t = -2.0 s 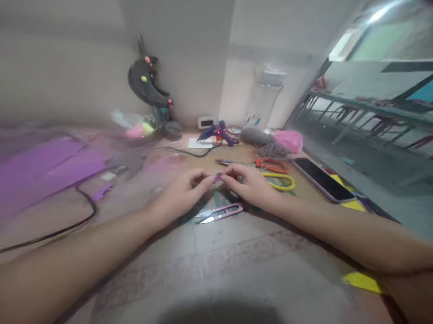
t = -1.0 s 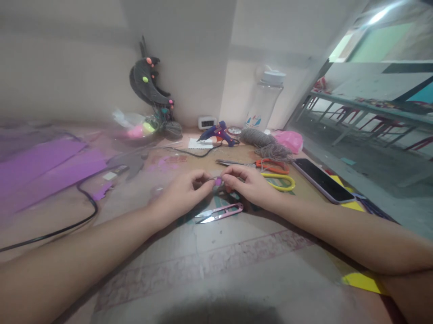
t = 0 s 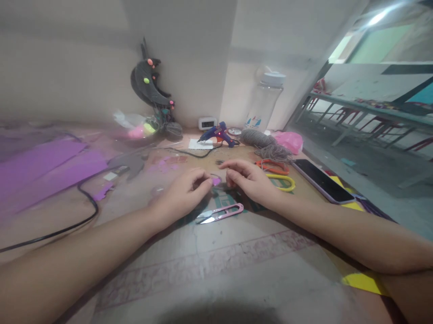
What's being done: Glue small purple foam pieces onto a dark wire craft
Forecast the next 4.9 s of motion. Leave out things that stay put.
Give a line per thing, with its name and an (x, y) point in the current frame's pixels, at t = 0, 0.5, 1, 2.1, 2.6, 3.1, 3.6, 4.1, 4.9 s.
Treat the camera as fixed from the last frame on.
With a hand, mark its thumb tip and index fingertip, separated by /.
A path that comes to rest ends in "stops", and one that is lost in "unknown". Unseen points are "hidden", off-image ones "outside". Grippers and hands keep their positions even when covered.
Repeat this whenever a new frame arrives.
blue hot glue gun: (219, 135) (219, 135) (219, 135) (216, 134) (256, 134) (259, 176) (256, 179) stops
right hand: (227, 172)/(218, 171) (222, 182)/(220, 183) (222, 176)/(220, 172) (219, 143)/(219, 136) (241, 145)/(242, 143) (247, 184)/(250, 184) (243, 187)/(255, 188) stops

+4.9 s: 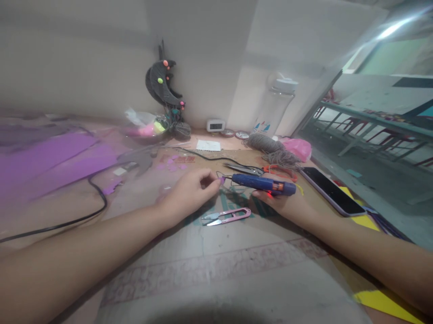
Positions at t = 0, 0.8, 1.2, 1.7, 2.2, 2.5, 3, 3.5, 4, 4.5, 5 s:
blue hot glue gun: (265, 184) (265, 185) (271, 181) (242, 126) (224, 133) stops
left hand: (222, 180)/(218, 190) (222, 178)/(217, 188) (219, 172)/(212, 183) (221, 179)/(216, 188) (221, 178)/(216, 189) (221, 177)/(216, 188) (221, 175)/(220, 184) (217, 175)/(221, 166) (219, 176)/(222, 174) (227, 184)/(224, 192) (225, 185)/(221, 196)
right hand: (252, 190)/(262, 193) (253, 190)/(262, 193) (258, 186)/(258, 187) (237, 135)/(242, 132) (225, 141)/(227, 138) (241, 138)/(241, 135) (230, 174)/(225, 177) (228, 182)/(227, 186) (229, 178)/(227, 182) (230, 178)/(227, 183) (230, 179)/(226, 186)

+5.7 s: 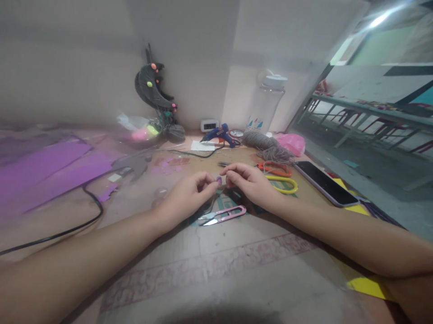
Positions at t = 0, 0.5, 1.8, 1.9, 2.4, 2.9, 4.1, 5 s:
left hand: (219, 183)/(215, 193) (220, 188)/(216, 196) (220, 187)/(216, 196) (221, 184)/(216, 194) (219, 183)/(216, 192) (217, 178)/(218, 183) (222, 183)/(219, 182) (215, 177)/(217, 186)
right hand: (226, 173)/(222, 176) (222, 182)/(222, 183) (232, 167)/(228, 165) (231, 168)/(230, 168) (223, 179)/(219, 179) (223, 180)/(223, 184) stops

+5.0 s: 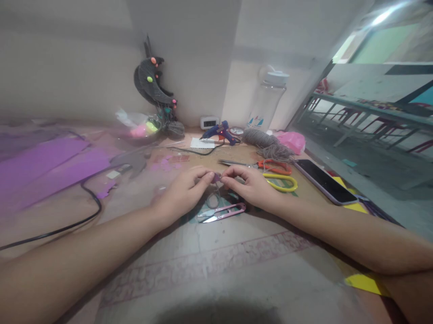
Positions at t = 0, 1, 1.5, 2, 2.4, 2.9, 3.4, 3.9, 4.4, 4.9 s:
right hand: (222, 179)/(223, 182) (224, 179)/(224, 183) (225, 177)/(225, 181) (224, 176)/(224, 180) (230, 169)/(224, 166) (228, 184)/(224, 186) (235, 185)/(229, 190) (237, 187)/(233, 192) (235, 184)/(231, 189) (221, 202)/(222, 200)

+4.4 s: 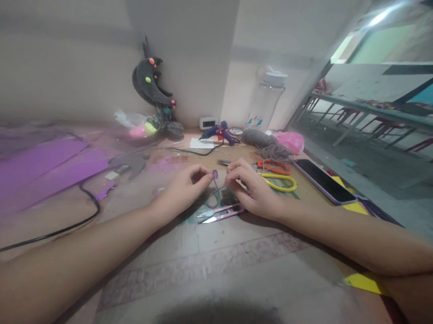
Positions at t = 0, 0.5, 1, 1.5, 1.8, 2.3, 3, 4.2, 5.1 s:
pink thread snips: (222, 213) (222, 213) (214, 221) (230, 170) (229, 175) (227, 176) (228, 177) (227, 173) (228, 173)
right hand: (234, 184)/(230, 190) (220, 202)/(221, 200) (224, 219)/(217, 219) (229, 175)/(226, 165) (226, 180)/(224, 169) (225, 182)/(223, 171) (226, 180)/(223, 173) (226, 179)/(223, 169) (226, 180)/(223, 169)

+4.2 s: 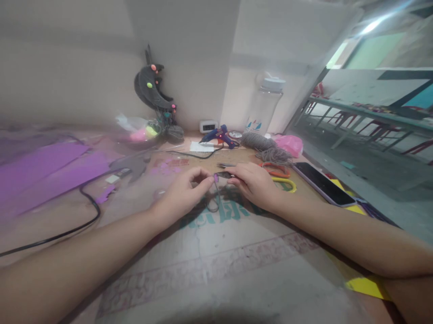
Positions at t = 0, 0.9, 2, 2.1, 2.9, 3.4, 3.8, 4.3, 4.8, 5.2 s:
small purple foam piece on dark wire: (216, 178) (214, 176) (214, 174) (213, 175) (216, 176) (219, 182) (219, 184) (219, 185) stops
pink thread snips: (227, 176) (228, 176) (228, 177) (231, 176) (226, 228) stops
right hand: (226, 182)/(224, 173) (226, 183)/(223, 172) (229, 183)/(224, 173) (231, 180)/(226, 175) (224, 180)/(219, 177) (221, 183)/(223, 186) (220, 184)/(223, 188) (219, 186)/(222, 189) stops

